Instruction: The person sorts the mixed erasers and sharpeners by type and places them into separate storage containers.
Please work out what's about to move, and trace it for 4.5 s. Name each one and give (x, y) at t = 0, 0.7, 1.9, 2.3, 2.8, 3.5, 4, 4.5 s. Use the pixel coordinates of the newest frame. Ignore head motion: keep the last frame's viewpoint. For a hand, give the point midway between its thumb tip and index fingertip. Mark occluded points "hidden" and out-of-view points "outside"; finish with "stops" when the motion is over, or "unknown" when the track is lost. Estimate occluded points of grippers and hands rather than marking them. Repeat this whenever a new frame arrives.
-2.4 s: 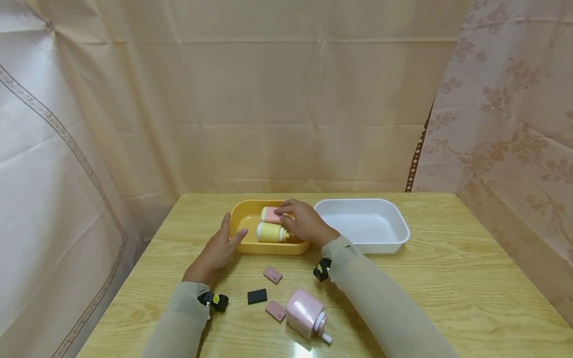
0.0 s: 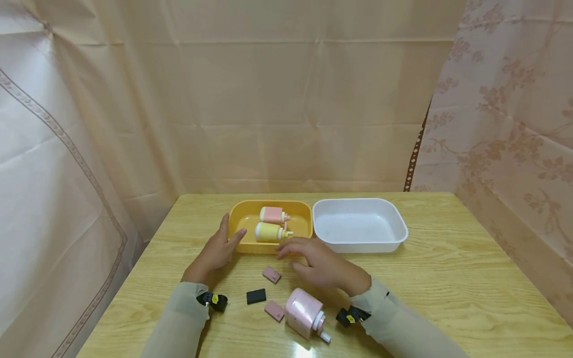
large lilac-pink bottle-shaped sharpener: (304, 313) (304, 313) (304, 313) (304, 313) (303, 311) (302, 301) (301, 289) (298, 275)
right hand: (284, 261) (288, 283) (302, 309) (302, 308) (298, 306) (297, 298) (296, 288) (294, 275)

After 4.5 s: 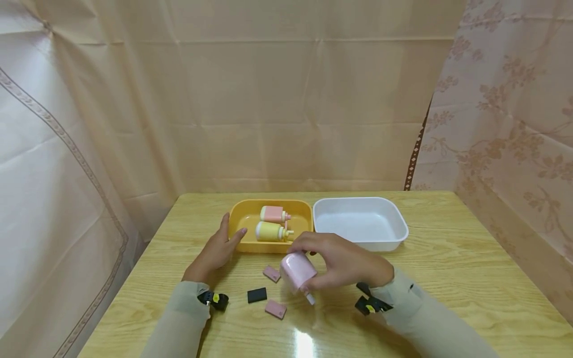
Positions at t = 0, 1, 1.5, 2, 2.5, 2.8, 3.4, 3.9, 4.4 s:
large lilac-pink bottle-shaped sharpener: (299, 273) (295, 244) (296, 230) (296, 221) (299, 213) (300, 212) (301, 213) (300, 215) (301, 218)
right hand: (295, 274) (292, 240) (291, 228) (292, 217) (295, 210) (296, 209) (296, 210) stops

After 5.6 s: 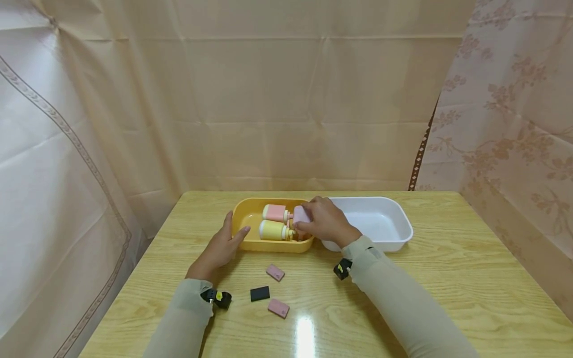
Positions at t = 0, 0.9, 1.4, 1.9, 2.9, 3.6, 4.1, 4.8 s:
right hand: (298, 218) (299, 211) (317, 216) (343, 211) (393, 204) (394, 210) stops

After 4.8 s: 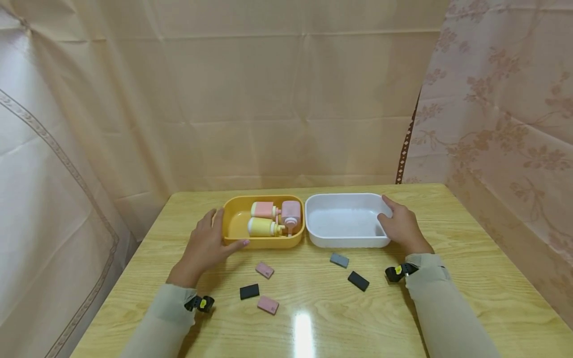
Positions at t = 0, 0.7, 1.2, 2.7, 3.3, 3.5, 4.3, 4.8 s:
pink eraser: (264, 270) (264, 270) (264, 270) (268, 270) (277, 260) (280, 255) (296, 239) (306, 228)
left hand: (237, 225) (253, 247) (261, 265) (267, 278) (276, 266) (279, 261) (298, 239) (305, 232)

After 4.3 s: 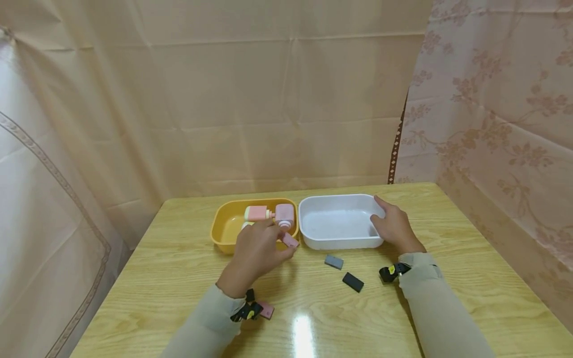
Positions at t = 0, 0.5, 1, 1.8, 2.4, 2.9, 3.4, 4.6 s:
pink eraser: (290, 242) (299, 230) (306, 224) (313, 218) (315, 219) (316, 217) (317, 235) (317, 235)
left hand: (292, 241) (298, 234) (305, 227) (312, 221) (312, 222) (314, 222) (315, 219) (318, 230)

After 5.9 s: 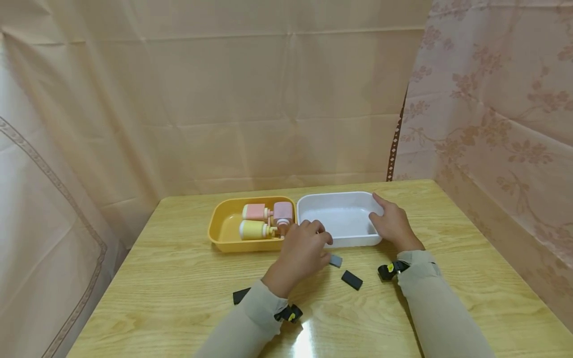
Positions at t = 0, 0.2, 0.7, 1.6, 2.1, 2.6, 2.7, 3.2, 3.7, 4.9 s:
gray-blue eraser: (335, 261) (335, 261) (335, 261) (337, 262) (337, 266) (336, 265) (336, 266) (338, 267) (340, 265) (343, 251)
left hand: (330, 248) (335, 254) (336, 261) (332, 263) (329, 265) (326, 268) (327, 268) (331, 267) (335, 268) (339, 252)

